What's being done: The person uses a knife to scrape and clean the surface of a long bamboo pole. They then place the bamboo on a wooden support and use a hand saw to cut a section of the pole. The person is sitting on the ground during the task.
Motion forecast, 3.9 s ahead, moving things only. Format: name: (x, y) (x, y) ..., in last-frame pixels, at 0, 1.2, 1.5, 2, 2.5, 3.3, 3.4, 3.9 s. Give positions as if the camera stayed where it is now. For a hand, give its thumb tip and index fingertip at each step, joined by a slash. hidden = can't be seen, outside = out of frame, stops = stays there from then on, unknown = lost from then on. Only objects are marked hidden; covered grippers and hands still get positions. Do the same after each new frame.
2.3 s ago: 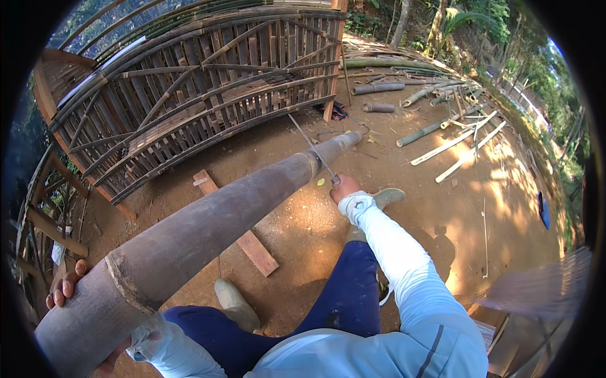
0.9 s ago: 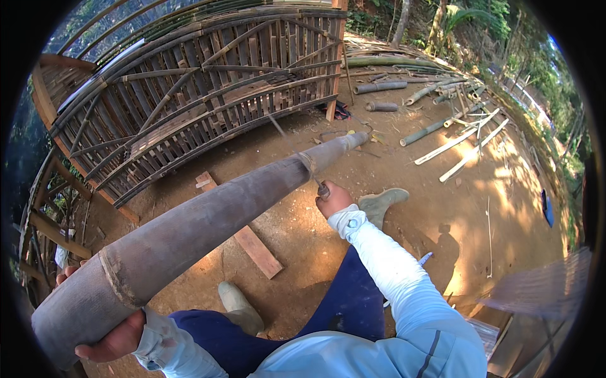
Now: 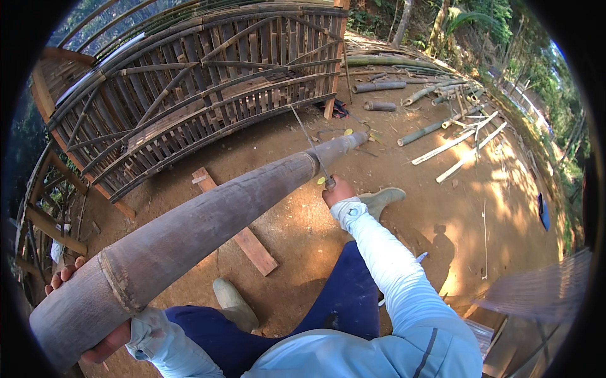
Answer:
long grey bamboo pole: (241, 200) (250, 201) (250, 194) (264, 185) (261, 185) (252, 186) (247, 188) (254, 185)
machete knife with wooden handle: (314, 151) (320, 150) (331, 191) (290, 160) (285, 161) (303, 153) (286, 157) (308, 152)
left hand: (90, 360)/(50, 288) (100, 367)/(51, 288) (85, 355)/(56, 275) (81, 349)/(45, 282) (79, 347)/(47, 276) (60, 305)/(61, 260) (61, 305)/(61, 259) (65, 316)/(61, 259)
right hand: (323, 191)/(326, 185) (332, 192)/(336, 186) (316, 224)/(321, 223) (310, 203)/(314, 197) (304, 201)/(310, 196) (314, 195)/(315, 189) (312, 198)/(313, 190) (321, 193)/(322, 187)

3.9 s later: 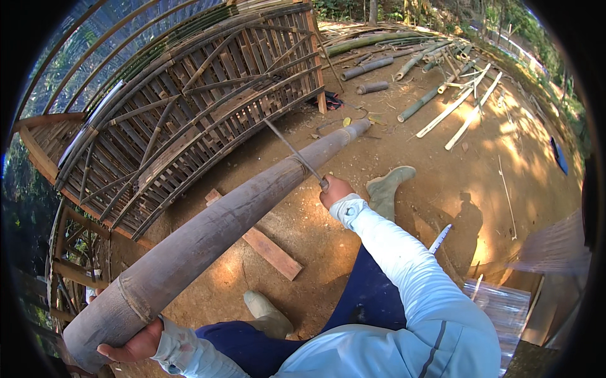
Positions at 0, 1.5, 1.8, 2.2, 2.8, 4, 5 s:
long grey bamboo pole: (248, 201) (244, 222) (270, 239) (259, 277) (271, 284) (276, 229) (278, 233)
machete knife with wooden handle: (299, 156) (299, 208) (303, 225) (309, 246) (316, 276) hidden hidden
left hand: (99, 346)/(91, 300) outside/(86, 338) outside/(126, 373) outside outside/(169, 374) (216, 361)/(186, 345) outside/(178, 359)
right hand: (321, 193)/(321, 186) (266, 245)/(273, 222) (275, 245)/(275, 240) (298, 242)/(298, 252) (301, 244)/(303, 255) (292, 211)/(284, 215) unknown

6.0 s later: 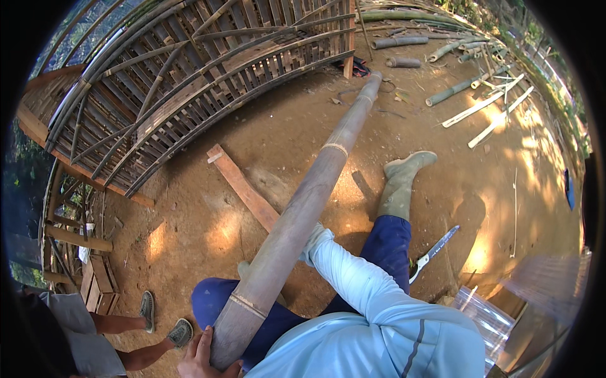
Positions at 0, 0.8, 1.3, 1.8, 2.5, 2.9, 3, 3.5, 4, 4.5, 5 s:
long grey bamboo pole: (305, 206) (312, 185) (272, 209) (268, 197) (195, 244) (213, 215) (210, 213) (205, 215) (192, 223) stops
machete knife with wooden handle: (317, 224) (349, 217) (368, 213) (324, 168) (283, 179) (272, 189) (268, 194) (268, 200) (234, 205) (229, 207) (228, 209)
left hand: (233, 362)/(207, 327) (258, 339)/(201, 319) (235, 329)/(164, 302) (225, 326)/(155, 268) (212, 281)/(160, 258) (210, 277)/(151, 255) (204, 275)/(152, 249) (201, 266)/(151, 250) (192, 269)/(160, 253) (186, 281)/(181, 278) (186, 280)/(185, 277)
right hand: (296, 211)/(286, 210) (307, 195)/(303, 199) (349, 227)/(352, 230) (335, 230)/(346, 218) (275, 226)/(285, 218) (254, 217)/(260, 207) (251, 214)/(251, 206) (252, 217)/(252, 213) (232, 231)/(230, 226) (226, 231)/(226, 226) (225, 234)/(226, 226)

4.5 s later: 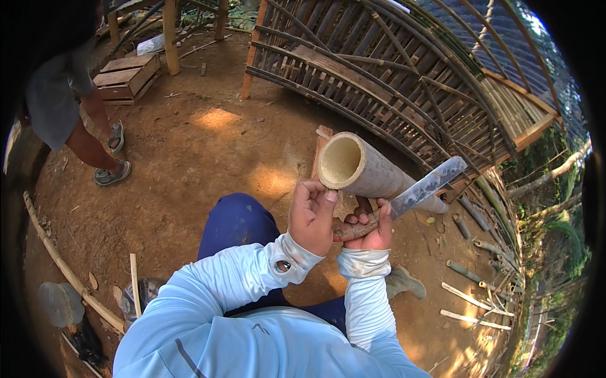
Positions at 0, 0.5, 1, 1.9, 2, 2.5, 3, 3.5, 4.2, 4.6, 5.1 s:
long grey bamboo pole: (386, 178) (386, 179) (385, 182) (400, 197) (403, 202) (406, 211) (412, 216) (416, 220) (411, 218) (412, 218) (421, 227)
machete knife with wooden handle: (407, 199) (407, 200) (406, 203) (405, 217) (405, 217) (377, 194) (370, 198) (350, 212) (355, 197) (387, 205) (374, 210)
left hand: (333, 194)/(325, 186) (331, 193)/(327, 189) (308, 177)/(320, 172) (333, 193)/(301, 157) (333, 192)/(305, 157) (337, 211)/(306, 166) (347, 230)/(312, 172) (351, 246)/(318, 177) (344, 228)/(312, 178) (343, 229)/(311, 180) (348, 258)/(326, 188)
right hand: (388, 205)/(381, 200) (389, 206)/(381, 201) (388, 208)/(379, 203) (367, 239)/(373, 241) (371, 241)/(380, 242) (368, 243)/(377, 238) (373, 249)/(381, 245) (374, 260)/(383, 254) (361, 255)/(371, 250) (375, 253)/(385, 249) (379, 262)/(388, 257)

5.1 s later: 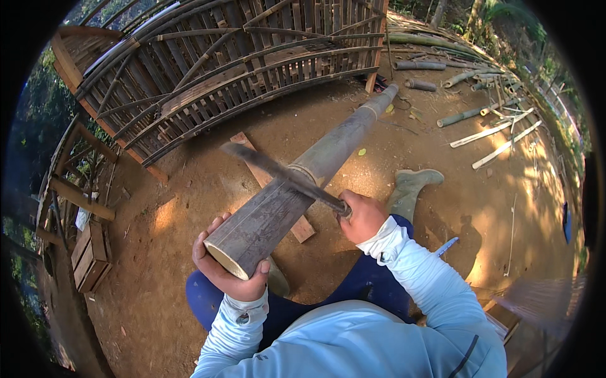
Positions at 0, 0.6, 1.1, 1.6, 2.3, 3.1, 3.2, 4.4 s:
long grey bamboo pole: (320, 163) (339, 161) (300, 144) (291, 154) (308, 163) (303, 163) (304, 161) (318, 161)
machete knife with wooden handle: (292, 178) (326, 158) (295, 152) (256, 197) (288, 182) (272, 203) (281, 189) (315, 169)
left hand: (269, 264)/(201, 232) (288, 281)/(207, 239) (213, 243)/(190, 205) (230, 242)/(208, 208) (261, 250)/(213, 216) (258, 258)/(214, 217) (259, 256)/(214, 217) (285, 258)/(226, 218)
right hand: (342, 212)/(347, 200) (356, 212)/(361, 203) (320, 205)/(329, 194) (317, 210)/(323, 201) (336, 215)/(341, 204) (325, 225)/(330, 211) (330, 216)/(334, 203) (344, 206)/(351, 198)

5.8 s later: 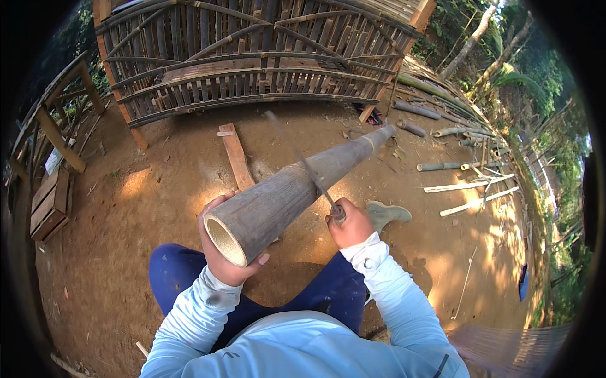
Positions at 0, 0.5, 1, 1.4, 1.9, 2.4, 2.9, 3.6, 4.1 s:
long grey bamboo pole: (324, 169) (326, 169) (316, 157) (313, 165) (317, 167) (322, 168) stops
machete knife with wooden handle: (311, 173) (314, 170) (309, 162) (303, 167) (297, 170) (315, 164) (317, 163) (307, 173) (296, 171)
left hand: (267, 258)/(219, 197) (269, 265)/(220, 193) (240, 224)/(212, 189) (254, 236)/(209, 194) (262, 243)/(214, 195) (268, 245)/(218, 197) (264, 242)/(216, 197) (269, 248)/(220, 196) (269, 248)/(223, 199)
right hand: (329, 222)/(335, 214) (332, 218)/(340, 210) (312, 214)/(322, 207) (322, 212)/(327, 207) (316, 222)/(321, 213) (323, 215)/(329, 209) (323, 214)/(330, 209) (327, 219)/(331, 212) (327, 215)/(333, 206)

